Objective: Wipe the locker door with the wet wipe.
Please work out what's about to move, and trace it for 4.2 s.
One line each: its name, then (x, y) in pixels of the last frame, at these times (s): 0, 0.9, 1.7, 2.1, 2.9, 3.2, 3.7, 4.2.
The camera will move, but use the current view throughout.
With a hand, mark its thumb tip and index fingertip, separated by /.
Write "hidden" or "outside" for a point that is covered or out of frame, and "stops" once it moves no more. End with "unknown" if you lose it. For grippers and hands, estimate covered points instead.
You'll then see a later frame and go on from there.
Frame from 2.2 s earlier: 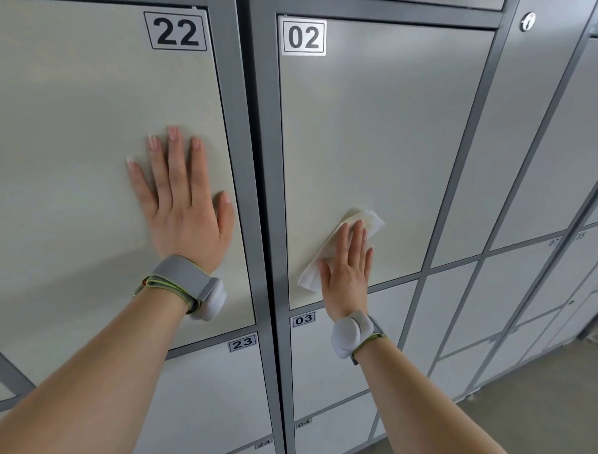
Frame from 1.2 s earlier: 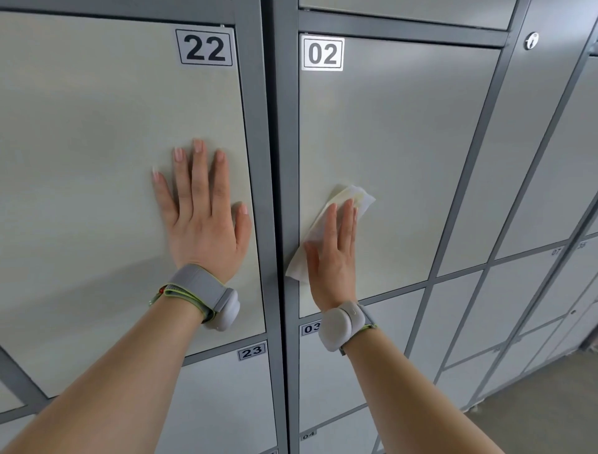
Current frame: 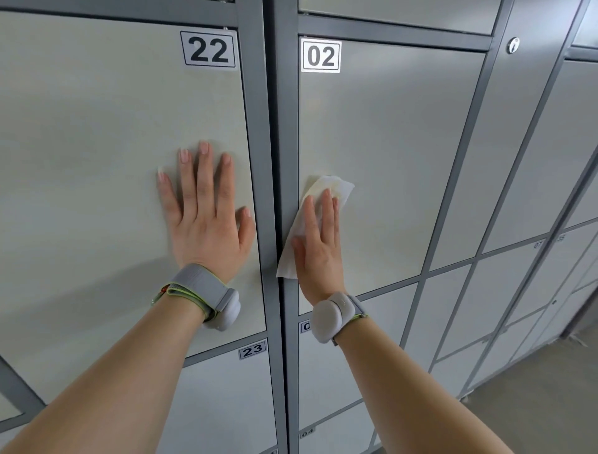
white wet wipe: (314, 225) (306, 269) (306, 288) (308, 267) (336, 276) (346, 272) (356, 278) (369, 257)
left hand: (234, 200)/(217, 149) (237, 204)/(225, 154) (240, 208)/(236, 158) (240, 209)/(236, 160) (239, 207)/(236, 158) (239, 206)/(237, 157) (238, 203)/(237, 156) (249, 209)/(238, 164)
right hand: (305, 234)/(311, 195) (304, 279)/(301, 243) (308, 301)/(310, 263) (307, 278)/(312, 239) (333, 286)/(349, 249) (344, 273)/(362, 245) (349, 284)/(368, 252) (365, 265)/(378, 232)

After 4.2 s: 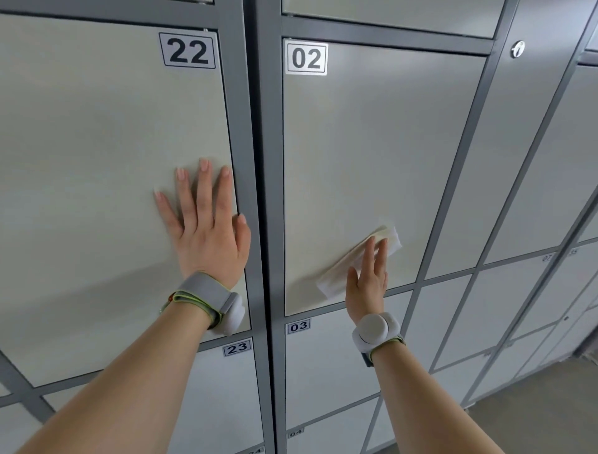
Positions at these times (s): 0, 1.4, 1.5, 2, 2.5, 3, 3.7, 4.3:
white wet wipe: (359, 261) (394, 260) (395, 266) (398, 257) (398, 250) (392, 288) (387, 290) (375, 301)
left hand: (232, 208)/(221, 163) (253, 214)/(225, 177) (254, 214)/(226, 177) (252, 215)/(225, 177) (251, 216)/(226, 179) (254, 217)/(228, 182) (255, 222)/(233, 187) (255, 226)/(236, 190)
right hand: (355, 269)/(370, 236) (390, 264)/(409, 236) (390, 268)/(411, 243) (392, 261)/(410, 231) (394, 251)/(414, 223) (390, 281)/(411, 264) (379, 282)/(401, 265) (368, 295)/(386, 278)

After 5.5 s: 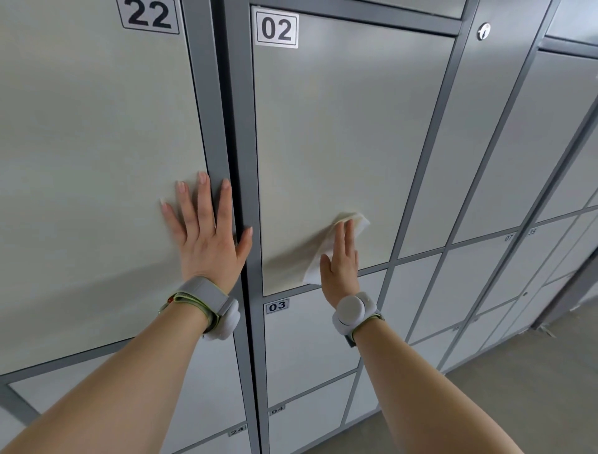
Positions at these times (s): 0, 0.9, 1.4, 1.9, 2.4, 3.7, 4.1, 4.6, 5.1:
white wet wipe: (335, 249) (321, 256) (312, 299) (296, 260) (306, 301) (267, 276) (293, 299) (257, 289) (285, 308)
left hand: (244, 220)/(221, 176) (224, 217)/(212, 175) (226, 220)/(217, 176) (226, 224)/(221, 179) (227, 225)/(225, 181) (156, 220)/(143, 171) stops
right hand: (329, 258)/(341, 221) (314, 265)/(325, 228) (312, 302)/(329, 271) (292, 276)/(299, 232) (303, 302)/(324, 273) (258, 291)/(263, 247) (287, 305)/(308, 272) (250, 305)/(254, 262) (275, 312)/(302, 282)

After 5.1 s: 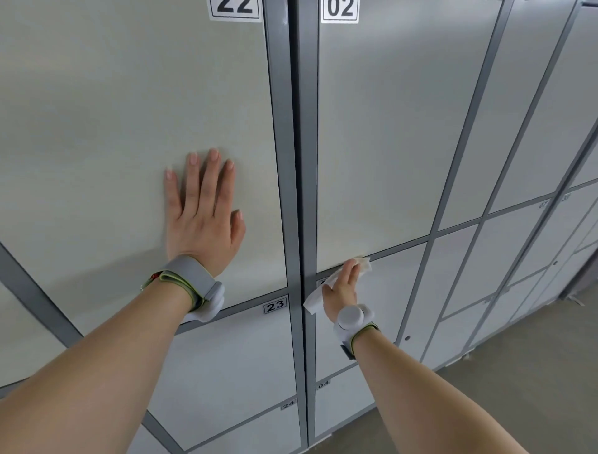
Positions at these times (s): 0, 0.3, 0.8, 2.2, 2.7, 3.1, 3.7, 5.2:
white wet wipe: (336, 284) (305, 286) (323, 290) (273, 92) outside outside outside hidden
left hand: (230, 204)/(222, 155) (223, 208)/(215, 157) (196, 217)/(180, 164) (94, 93)/(51, 3) outside outside unknown
right hand: (328, 287)/(350, 258) (290, 297)/(309, 258) (307, 292)/(325, 265) (257, 138)/(255, 77) outside outside outside unknown

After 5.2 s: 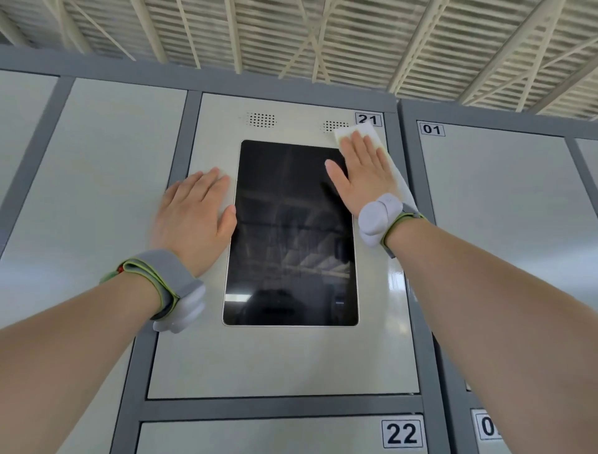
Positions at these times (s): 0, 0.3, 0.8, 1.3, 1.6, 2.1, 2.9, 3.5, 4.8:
white wet wipe: (374, 162) (360, 137) (368, 138) (333, 148) (342, 135) (312, 147) (297, 143) (266, 143) (234, 131)
left hand: (229, 205)/(222, 177) (211, 181)/(199, 144) (206, 177)/(191, 140) (207, 174)/(191, 140) (206, 176)/(192, 139) (206, 175)/(191, 137) (181, 171)/(170, 138) (150, 178)/(134, 142) (146, 179)/(135, 143)
right hand: (329, 163)/(344, 134) (312, 139)/(335, 113) (321, 136)/(343, 111) (285, 162)/(294, 125) (291, 141)/(312, 110) (268, 159)/(274, 128) (249, 151)/(263, 120) (219, 155)/(229, 122) (189, 145)/(190, 110)

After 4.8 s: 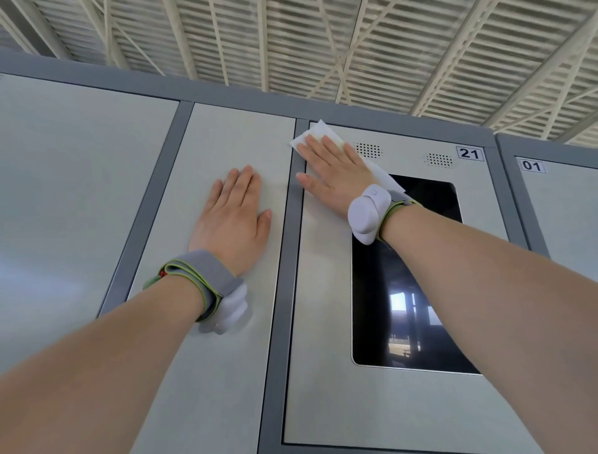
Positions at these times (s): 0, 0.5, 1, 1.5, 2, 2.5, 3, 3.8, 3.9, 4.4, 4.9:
white wet wipe: (344, 159) (344, 154) (345, 192) (341, 189) (352, 184) (372, 194) (390, 213) (425, 201) (422, 208) (445, 211) (454, 226)
left hand: (265, 203)/(252, 167) (263, 209)/(253, 168) (258, 203)/(248, 168) (258, 206)/(248, 170) (258, 207)/(250, 174) (260, 210)/(252, 175) (287, 216)/(272, 180) (296, 225)/(277, 187) (296, 225)/(276, 187) (295, 226)/(277, 189) (307, 232)/(287, 197)
right hand: (300, 171)/(300, 137) (299, 161)/(305, 132) (310, 207)/(292, 182) (302, 204)/(292, 172) (311, 195)/(303, 164) (330, 209)/(320, 173) (350, 235)/(334, 195) (378, 209)/(376, 175) (375, 217)/(370, 181) (404, 216)/(394, 180) (414, 240)/(395, 200)

